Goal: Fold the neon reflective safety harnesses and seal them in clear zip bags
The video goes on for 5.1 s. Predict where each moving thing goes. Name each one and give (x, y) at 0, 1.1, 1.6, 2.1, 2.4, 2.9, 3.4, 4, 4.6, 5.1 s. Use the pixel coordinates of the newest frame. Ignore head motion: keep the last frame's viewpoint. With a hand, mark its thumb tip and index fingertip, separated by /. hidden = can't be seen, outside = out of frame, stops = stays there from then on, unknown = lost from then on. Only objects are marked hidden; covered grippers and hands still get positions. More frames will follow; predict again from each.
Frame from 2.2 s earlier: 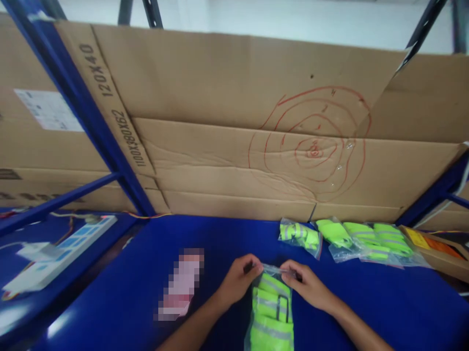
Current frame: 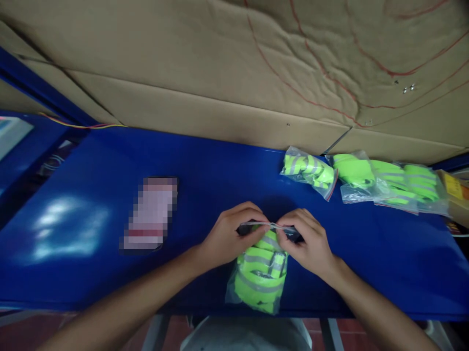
zip bag with folded neon harness and black slider buckle: (260, 270) (262, 268) (263, 266) (260, 263) (263, 264) (263, 259) (264, 273) (262, 272) (261, 272) (263, 276)
left hand: (268, 229)/(271, 227) (273, 225)/(269, 222) (276, 231)/(268, 222) (266, 220)/(260, 218) (264, 221)/(263, 223) (265, 223)/(266, 226) (270, 228)/(267, 226) (271, 234)/(265, 225) (273, 239)/(265, 229) (275, 245)/(266, 233)
right hand: (280, 230)/(279, 232) (279, 226)/(275, 227) (294, 223)/(283, 221) (305, 206)/(288, 220) (294, 206)/(285, 223) (293, 209)/(287, 225) (289, 213)/(284, 227) (303, 234)/(296, 233) (296, 232)/(291, 234) (300, 235)/(293, 239)

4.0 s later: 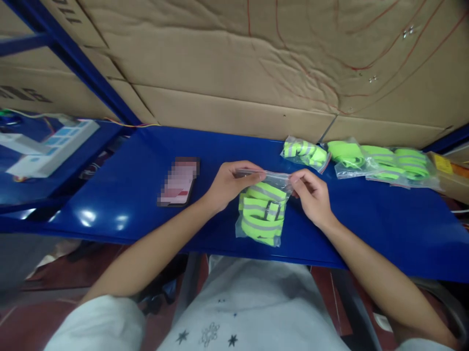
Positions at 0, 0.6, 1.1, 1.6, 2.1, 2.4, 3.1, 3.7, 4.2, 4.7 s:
zip bag with folded neon harness and black slider buckle: (263, 209) (263, 215) (264, 218) (263, 220) (262, 218) (261, 217) (260, 211) (267, 198) (272, 174) outside
left hand: (268, 176)/(265, 175) (270, 180)/(265, 180) (272, 182)/(266, 181) (271, 184)/(265, 183) (271, 183)/(266, 180) (270, 181)/(265, 179) (261, 176)/(263, 170) (262, 177)/(270, 164) (260, 164)/(270, 159) (281, 238)/(303, 230)
right hand: (293, 176)/(290, 184) (288, 177)/(287, 188) (291, 179)/(288, 190) (292, 183)/(289, 192) (290, 183)/(287, 190) (287, 182)/(286, 184) (284, 181)/(282, 179) (298, 172)/(294, 170) (280, 192)/(282, 167) outside

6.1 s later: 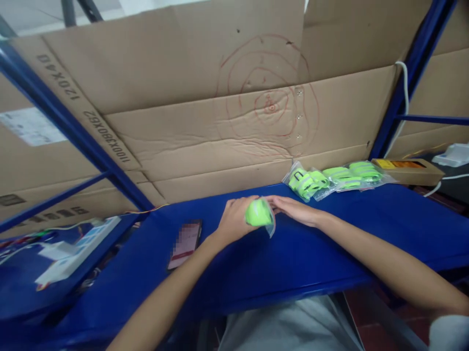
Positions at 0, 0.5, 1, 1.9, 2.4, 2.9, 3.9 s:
neon reflective safety harness: (259, 214) (251, 215) (249, 216) (256, 210) (249, 209) (249, 214) (251, 203)
clear zip bag: (262, 215) (249, 212) (249, 213) (256, 210) (249, 207) (252, 215) (254, 207)
right hand: (272, 194)/(257, 199) (251, 225)/(253, 197) (256, 227)/(253, 210) (272, 200)/(266, 196) (269, 210)/(267, 210) (265, 225)/(268, 230) (266, 232)/(268, 231)

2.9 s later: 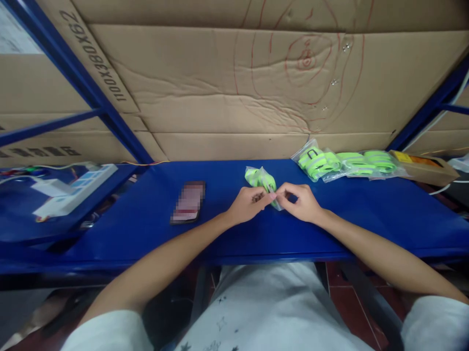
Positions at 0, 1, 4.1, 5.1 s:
neon reflective safety harness: (262, 182) (263, 180) (279, 185) (270, 183)
clear zip bag: (264, 184) (264, 172) (286, 176) (267, 179)
left hand: (273, 195)/(264, 206) (269, 200)/(268, 206) (264, 215)/(266, 217) (267, 202)/(254, 212)
right hand: (276, 196)/(277, 201) (273, 203)/(276, 202) (302, 196)/(302, 197) (298, 189)/(303, 195)

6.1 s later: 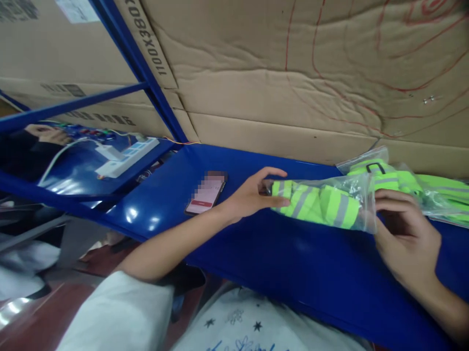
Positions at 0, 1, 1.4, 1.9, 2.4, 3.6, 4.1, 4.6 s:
neon reflective safety harness: (317, 204) (339, 192) (347, 189) (324, 220) (307, 225) (302, 230) (296, 252) (272, 240)
clear zip bag: (322, 203) (317, 201) (236, 100) (265, 149) stops
left hand: (291, 207)/(288, 179) (278, 179)/(276, 177) (222, 130)/(209, 124) (301, 217)/(300, 201) (304, 233)/(293, 193) (297, 245)/(294, 234) (253, 257)/(238, 259) unknown

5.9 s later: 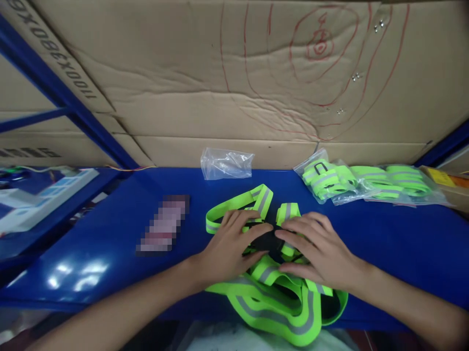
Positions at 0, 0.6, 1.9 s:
left hand: (262, 247)/(271, 230) (268, 250)/(271, 235) (269, 262)/(274, 245)
right hand: (284, 261)/(279, 233) (276, 255)/(274, 224) (281, 261)/(277, 233)

